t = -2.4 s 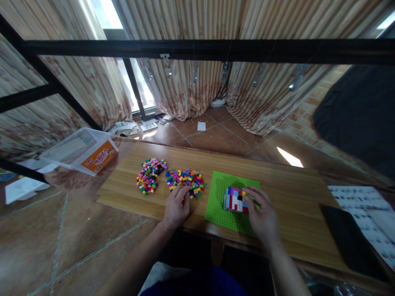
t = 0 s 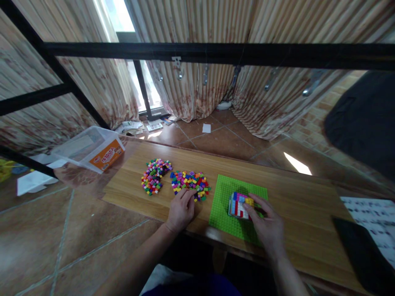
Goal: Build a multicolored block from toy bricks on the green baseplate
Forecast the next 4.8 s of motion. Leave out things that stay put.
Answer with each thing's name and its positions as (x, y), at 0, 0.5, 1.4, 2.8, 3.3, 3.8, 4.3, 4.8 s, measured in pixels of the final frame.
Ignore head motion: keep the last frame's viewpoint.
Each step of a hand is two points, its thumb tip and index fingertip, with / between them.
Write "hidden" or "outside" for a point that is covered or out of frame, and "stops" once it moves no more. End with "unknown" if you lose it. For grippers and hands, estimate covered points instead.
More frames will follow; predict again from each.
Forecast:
left hand: (193, 197)/(198, 193) (193, 197)/(198, 193) (194, 197)/(198, 193) (193, 196)/(198, 193) (194, 197)/(199, 194) (194, 196)/(199, 194) (193, 197)/(198, 194) (177, 203)/(181, 195)

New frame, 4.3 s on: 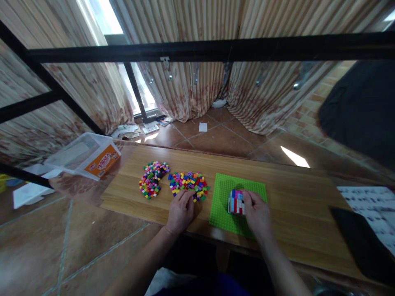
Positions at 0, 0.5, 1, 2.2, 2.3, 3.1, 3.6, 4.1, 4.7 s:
dark blue brick: hidden hidden hidden hidden hidden hidden hidden (182, 188) (223, 228)
left hand: (192, 197)/(196, 194) (176, 205)/(179, 197) (175, 208)/(171, 192) (178, 187)/(181, 178) (172, 189)/(176, 179) (172, 198)/(173, 185) (175, 183)/(178, 180) (183, 191)/(185, 185) (227, 238)/(226, 226)
right hand: (244, 192)/(238, 193) (253, 220)/(246, 210) (192, 232)/(189, 224) (179, 231)/(178, 215) (180, 233)/(178, 218) (191, 228)/(189, 214) (193, 229)/(190, 218) (198, 226)/(196, 213) (222, 238)/(220, 225)

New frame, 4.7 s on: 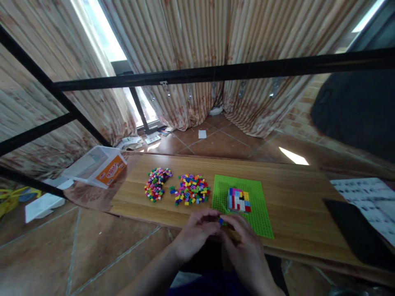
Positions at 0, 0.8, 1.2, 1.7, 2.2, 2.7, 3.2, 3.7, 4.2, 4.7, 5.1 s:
dark blue brick: (221, 220) (250, 190) (244, 191) stops
left hand: (224, 227)/(224, 219) (237, 187)/(241, 191) (241, 188)/(242, 196) (243, 190)/(246, 196) (243, 191)/(246, 196) (243, 190)/(246, 194) (244, 191)/(246, 195) (244, 191)/(246, 196) (231, 193)/(230, 185) (233, 206)/(225, 191) (185, 213)/(182, 199)
right hand: (221, 230)/(219, 219) (253, 192)/(249, 190) (248, 192)/(243, 191) (247, 193)/(243, 192) (248, 192)/(244, 191) (249, 191)/(246, 192) (249, 192)/(246, 193) (248, 192)/(245, 193) (259, 206)/(254, 198) (261, 208)/(260, 198) (215, 207)/(211, 202)

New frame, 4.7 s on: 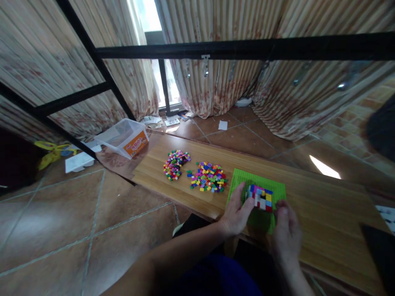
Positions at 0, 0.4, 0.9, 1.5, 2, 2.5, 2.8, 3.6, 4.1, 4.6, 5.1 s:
long red brick: hidden hidden hidden (217, 174) (218, 177) (216, 174) (213, 182) (259, 219) (277, 205) (268, 197) (257, 193)
left hand: (251, 202)/(244, 186) (199, 197)/(198, 184) (197, 179)/(194, 168) (201, 182)/(201, 169) (204, 185)/(203, 172) (202, 185)/(202, 173) (199, 183)/(200, 174) (250, 216)/(255, 218) (253, 191)/(259, 190) (253, 185)/(258, 182) (246, 190)/(248, 187)
right hand: (283, 211)/(281, 201) (233, 198)/(228, 192) (223, 185)/(219, 184) (220, 174)/(219, 173) (212, 178)/(218, 170) (213, 178)/(216, 170) (211, 188)/(215, 176) (264, 226)/(260, 222) (280, 212)/(279, 215) (269, 203)/(271, 209) (266, 198)/(263, 197)

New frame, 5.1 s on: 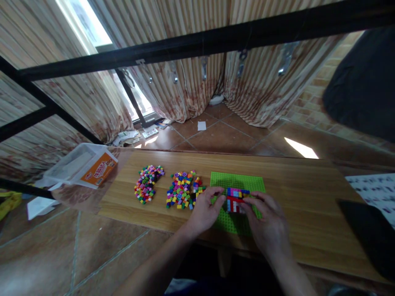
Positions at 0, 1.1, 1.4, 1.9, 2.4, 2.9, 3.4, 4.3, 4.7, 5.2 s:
left hand: (223, 197)/(226, 193) (226, 195)/(228, 192) (226, 196)/(228, 192) (230, 194)/(229, 190) (229, 193)/(229, 189) (229, 192)/(231, 188) (228, 191)/(230, 187) (167, 192)/(170, 188) stops
right hand: (244, 203)/(243, 201) (245, 199)/(251, 192) (244, 198)/(249, 193) (243, 196)/(248, 192) (242, 194)/(247, 190) (242, 192)/(243, 185) (248, 193)/(248, 183) (225, 240)/(222, 231) (198, 219)/(196, 215) (192, 210)/(190, 208)

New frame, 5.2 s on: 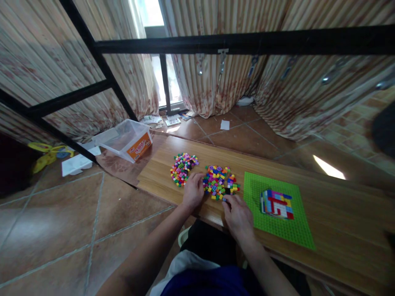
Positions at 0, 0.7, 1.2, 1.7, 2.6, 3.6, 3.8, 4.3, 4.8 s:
small light blue brick: (225, 200) (242, 210) (308, 204) (293, 198) (286, 195) (289, 196) (287, 196) (285, 196) (291, 197)
left hand: (201, 179)/(207, 177) (204, 178)/(206, 176) (246, 188)/(247, 175) (279, 202)/(287, 184) (280, 204)/(289, 185) (282, 205)/(290, 185) (282, 205)/(291, 185) (281, 204)/(291, 186) (265, 208)/(270, 188)
right hand: (226, 201)/(222, 199) (243, 212)/(237, 207) (305, 205)/(299, 200) (294, 198)/(289, 197) (288, 196)/(287, 199) (290, 197)/(290, 197) (290, 196)/(292, 197) (283, 195)/(289, 198) (313, 213)/(306, 214)

